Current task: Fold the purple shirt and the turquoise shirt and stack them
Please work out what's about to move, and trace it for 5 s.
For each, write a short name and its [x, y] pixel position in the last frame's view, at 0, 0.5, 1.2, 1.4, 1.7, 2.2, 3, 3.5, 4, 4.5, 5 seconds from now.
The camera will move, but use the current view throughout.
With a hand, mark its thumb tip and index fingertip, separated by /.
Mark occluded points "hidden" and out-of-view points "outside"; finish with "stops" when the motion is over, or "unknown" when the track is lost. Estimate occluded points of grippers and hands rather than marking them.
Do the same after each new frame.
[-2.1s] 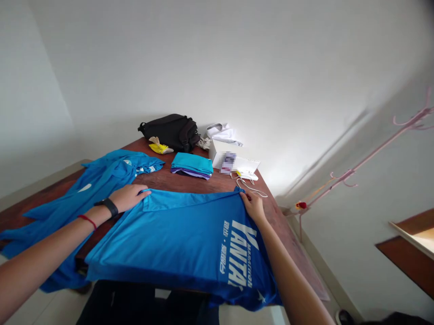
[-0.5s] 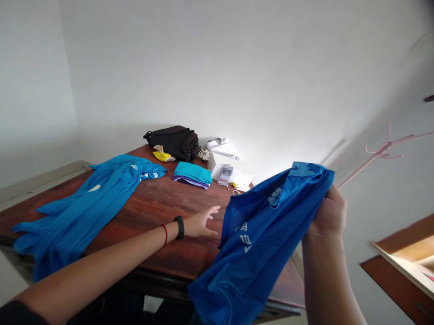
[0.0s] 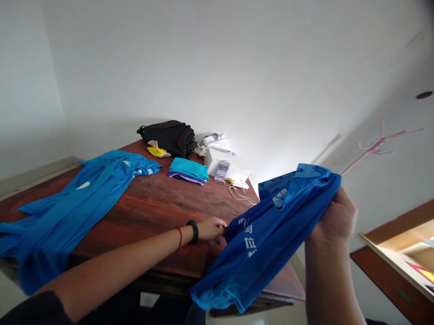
blue Yantai Marathon T-shirt: [266, 233] [183, 251] [193, 274] [204, 267] [215, 257] [217, 246] [214, 269] [200, 260] [190, 253] [183, 253] [184, 253]
left hand: [233, 233]/[228, 236] [217, 198]/[215, 198] [231, 208]/[233, 210] [223, 206]/[217, 203] [209, 274]/[200, 262] [217, 269]/[210, 236] unknown
right hand: [325, 176]/[306, 176] outside/[150, 308] [224, 217]/[217, 213] [232, 204]/[229, 205] [245, 190]/[245, 192] [264, 187]/[268, 188] [326, 241]/[326, 232] unknown

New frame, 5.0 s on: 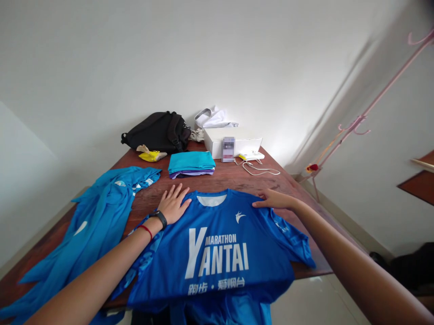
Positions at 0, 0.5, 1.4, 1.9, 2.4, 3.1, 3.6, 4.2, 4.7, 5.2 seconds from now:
left hand: [189, 199]/[188, 188] [188, 198]/[187, 187] [274, 233]/[266, 206] [275, 233]/[266, 206] [277, 236]/[265, 204] [291, 274]/[293, 248] [283, 273]/[287, 252] [266, 204]/[263, 203] [261, 217]/[262, 201] [258, 214]/[258, 204]

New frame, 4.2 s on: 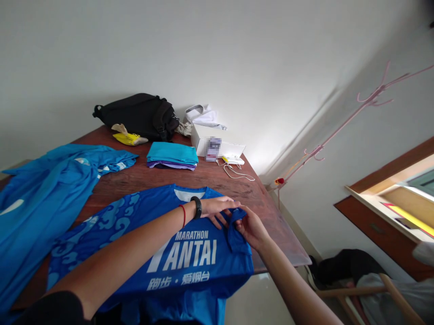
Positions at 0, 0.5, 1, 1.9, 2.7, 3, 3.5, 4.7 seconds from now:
left hand: [240, 204]/[237, 204] [232, 217]/[236, 203] [230, 214]/[231, 205] [243, 208]/[244, 205] [246, 211]/[250, 202] [252, 243]/[253, 237] [250, 280]/[256, 252] [254, 277]/[258, 249]
right hand: [237, 206]/[236, 208] [246, 215]/[245, 219] [245, 255]/[242, 245] [252, 244]/[251, 243] [255, 226]/[252, 217] [261, 223]/[255, 214] [261, 224]/[254, 215] [256, 205]/[255, 212]

